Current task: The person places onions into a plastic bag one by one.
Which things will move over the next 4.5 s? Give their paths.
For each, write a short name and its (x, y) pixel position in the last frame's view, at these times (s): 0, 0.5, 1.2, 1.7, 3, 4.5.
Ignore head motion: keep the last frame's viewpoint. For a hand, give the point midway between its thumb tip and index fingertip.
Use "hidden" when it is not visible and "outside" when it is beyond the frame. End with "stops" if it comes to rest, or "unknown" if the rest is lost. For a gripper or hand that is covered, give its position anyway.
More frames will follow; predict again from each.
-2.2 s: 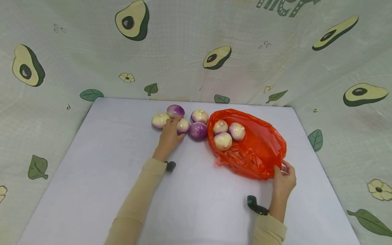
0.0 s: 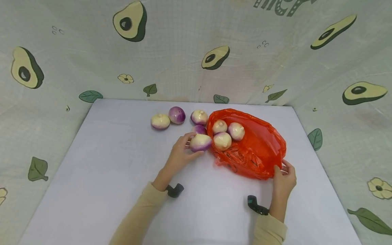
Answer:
purple and white onion: (200, 142) (223, 143) (234, 151) (236, 157) stops
left hand: (200, 144) (223, 145) (237, 152) (235, 158) (216, 142) (165, 127)

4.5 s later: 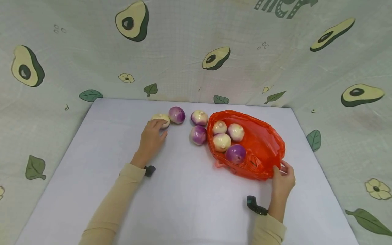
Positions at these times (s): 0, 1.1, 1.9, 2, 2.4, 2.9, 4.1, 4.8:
mostly white onion: (161, 121) (162, 120) (162, 121) (162, 120) (160, 123) (161, 127) (200, 135) (226, 144)
left hand: (165, 127) (161, 119) (161, 121) (161, 120) (160, 122) (162, 126) (203, 134) (229, 143)

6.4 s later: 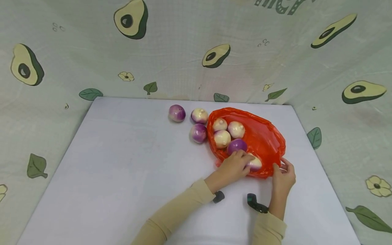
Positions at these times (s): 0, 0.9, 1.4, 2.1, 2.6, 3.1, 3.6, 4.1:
left hand: (255, 165) (236, 153) (220, 144) (203, 133) (200, 133) (200, 133) (200, 133) (199, 128)

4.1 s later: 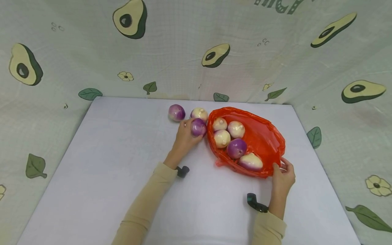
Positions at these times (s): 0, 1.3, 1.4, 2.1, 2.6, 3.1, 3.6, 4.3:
purple onion: (198, 127) (222, 130) (224, 131) (243, 135) (258, 142) (263, 147) (265, 149) (265, 152)
left hand: (199, 128) (225, 131) (227, 131) (247, 135) (263, 144) (270, 150) (269, 158) (261, 148)

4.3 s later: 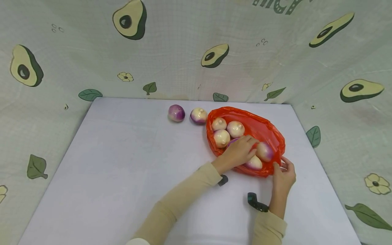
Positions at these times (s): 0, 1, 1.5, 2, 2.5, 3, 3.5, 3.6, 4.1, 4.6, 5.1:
purple onion: (176, 113) (176, 113) (176, 113) (176, 113) (176, 113) (177, 113) (179, 113) (178, 113) (179, 113) (184, 118) (185, 122)
left hand: (261, 147) (232, 130) (213, 124) (197, 120) (187, 115) (181, 113) (180, 112) (179, 111) (180, 112) (185, 117) (186, 122)

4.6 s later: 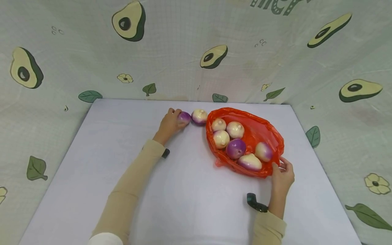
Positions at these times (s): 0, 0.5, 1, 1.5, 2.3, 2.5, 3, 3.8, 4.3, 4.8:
purple onion: (183, 118) (184, 123) (185, 124) (186, 123) (207, 124) (215, 127) (233, 133) (249, 139) (252, 142) (254, 138)
left hand: (184, 118) (185, 122) (185, 125) (187, 124) (209, 126) (217, 128) (236, 134) (254, 139) (256, 144) (253, 146)

